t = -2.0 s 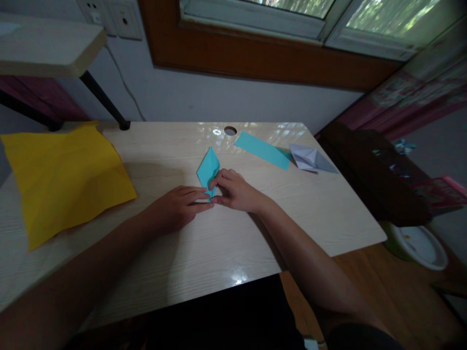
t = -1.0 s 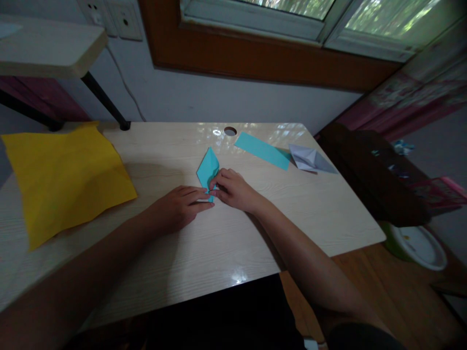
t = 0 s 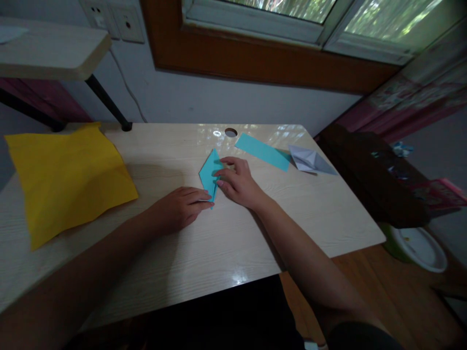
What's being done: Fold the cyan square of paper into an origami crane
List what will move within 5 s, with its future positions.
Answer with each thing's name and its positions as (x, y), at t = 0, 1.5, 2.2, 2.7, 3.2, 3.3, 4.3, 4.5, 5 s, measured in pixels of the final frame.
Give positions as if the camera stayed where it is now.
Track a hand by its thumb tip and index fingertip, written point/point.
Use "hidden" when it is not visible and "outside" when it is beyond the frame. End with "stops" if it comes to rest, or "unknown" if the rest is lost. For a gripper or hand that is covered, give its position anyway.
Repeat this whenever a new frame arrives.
folded cyan origami paper: (210, 177) (214, 187) (214, 187) (215, 186) (217, 184) (217, 184) (218, 174) (215, 173) (214, 175)
left hand: (199, 210)/(214, 207) (200, 209)/(214, 208) (198, 209)/(212, 210) (194, 209)/(209, 213) (194, 211)/(209, 215) (194, 212)/(209, 215) (198, 208)/(215, 205) stops
right hand: (219, 183)/(216, 178) (216, 188)/(218, 188) (216, 188)/(219, 188) (220, 186)/(221, 184) (226, 181)/(229, 179) (226, 181)/(230, 179) (232, 173)/(231, 171) (218, 186)/(221, 181) (215, 188)/(219, 181)

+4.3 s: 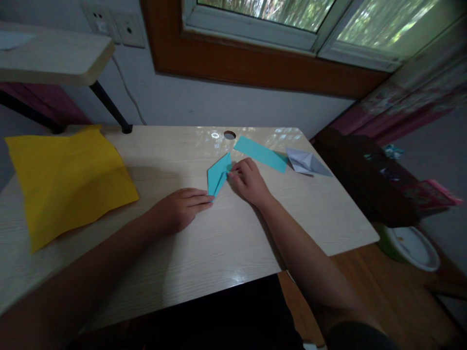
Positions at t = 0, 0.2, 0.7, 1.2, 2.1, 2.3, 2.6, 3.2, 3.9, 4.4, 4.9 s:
folded cyan origami paper: (218, 176) (215, 175) (214, 176) (213, 176) (213, 172) (212, 172) (209, 173) (201, 188) (195, 182) stops
left hand: (198, 209)/(215, 206) (198, 209)/(215, 205) (194, 209)/(214, 208) (201, 210)/(216, 203) (200, 209)/(217, 203) (201, 209)/(217, 203) (200, 208)/(215, 203) (193, 198)/(200, 190) (190, 192)/(195, 187) (191, 192)/(193, 189) (191, 189)/(191, 188)
right hand: (231, 175)/(231, 173) (218, 188)/(220, 182) (215, 189)/(218, 182) (215, 186)/(219, 182) (226, 161)/(227, 162) (219, 166)/(222, 168) (211, 178)/(214, 178) (207, 188)/(205, 189) (203, 194)/(202, 189) (205, 190)/(206, 191) (201, 188)/(204, 190)

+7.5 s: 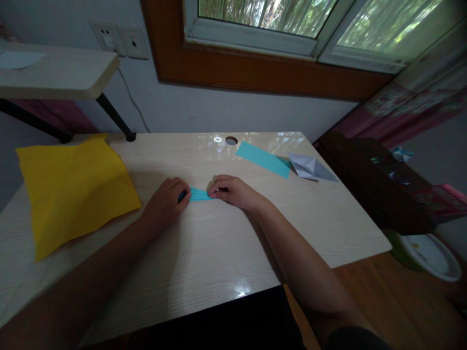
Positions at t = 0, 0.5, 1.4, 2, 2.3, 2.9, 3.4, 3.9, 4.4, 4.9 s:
folded cyan origami paper: (196, 194) (195, 191) (192, 188) (194, 191) (192, 191) (201, 192) (202, 193) (204, 189) stops
left hand: (190, 194)/(189, 197) (187, 195)/(196, 193) (192, 199)/(201, 194) (193, 200)/(201, 195) (190, 196)/(196, 189) (194, 197)/(190, 197) (190, 196)/(193, 192) (194, 201)/(198, 190) (194, 205)/(198, 191) (192, 202)/(194, 187)
right hand: (211, 195)/(209, 198) (208, 194)/(206, 196) (214, 195)/(212, 198) (210, 195)/(204, 196) (203, 204)/(200, 204) (199, 201)/(202, 198) (200, 199)/(196, 189) (202, 195)/(201, 184) stops

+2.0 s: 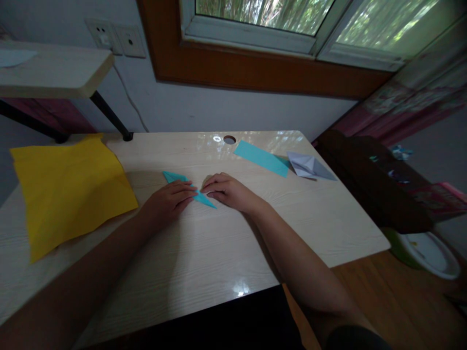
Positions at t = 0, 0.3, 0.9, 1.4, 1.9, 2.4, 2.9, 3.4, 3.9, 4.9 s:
folded cyan origami paper: (191, 191) (189, 191) (198, 191) (199, 192) (202, 189) stops
left hand: (191, 200)/(198, 195) (188, 196)/(193, 189) (191, 197)/(188, 197) (188, 196)/(191, 192) (192, 201)/(196, 190) (191, 205)/(196, 191) (190, 202)/(192, 187) stops
right hand: (208, 195)/(202, 196) (201, 204)/(198, 204) (196, 201)/(200, 198) (197, 199)/(194, 189) (200, 195)/(199, 184) (201, 196)/(201, 187) (201, 194)/(198, 186) (202, 193)/(196, 183) stops

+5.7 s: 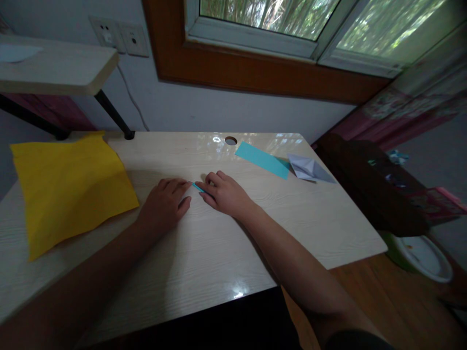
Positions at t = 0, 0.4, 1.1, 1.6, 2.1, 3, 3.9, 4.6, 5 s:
folded cyan origami paper: (200, 189) (199, 189) (199, 189) (198, 190) (198, 190) (197, 188) (210, 189) (217, 199) (222, 188)
left hand: (189, 198)/(192, 184) (189, 198)/(193, 185) (188, 198)/(194, 186) (188, 197)/(192, 187) (186, 195)/(190, 187) (187, 195)/(192, 185) (192, 202)/(196, 195) (203, 213)/(214, 206) (204, 215)/(214, 207)
right hand: (202, 195)/(196, 184) (202, 197)/(195, 186) (201, 197)/(197, 187) (201, 198)/(195, 187) (201, 198)/(195, 187) (200, 198)/(195, 188) (214, 194)/(208, 187) (220, 206)/(214, 202) (223, 201)/(217, 195)

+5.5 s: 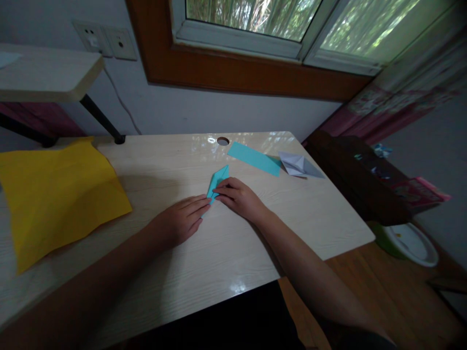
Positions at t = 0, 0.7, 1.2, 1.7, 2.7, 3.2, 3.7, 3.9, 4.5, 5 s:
right hand: (217, 198)/(212, 193) (211, 184)/(210, 178) (216, 185)/(213, 182) (215, 184)/(212, 179) (220, 188)/(214, 188) (220, 187)/(215, 186) (220, 187)/(219, 184) (215, 187)/(220, 185) (219, 182)/(221, 182) (214, 187)/(214, 190)

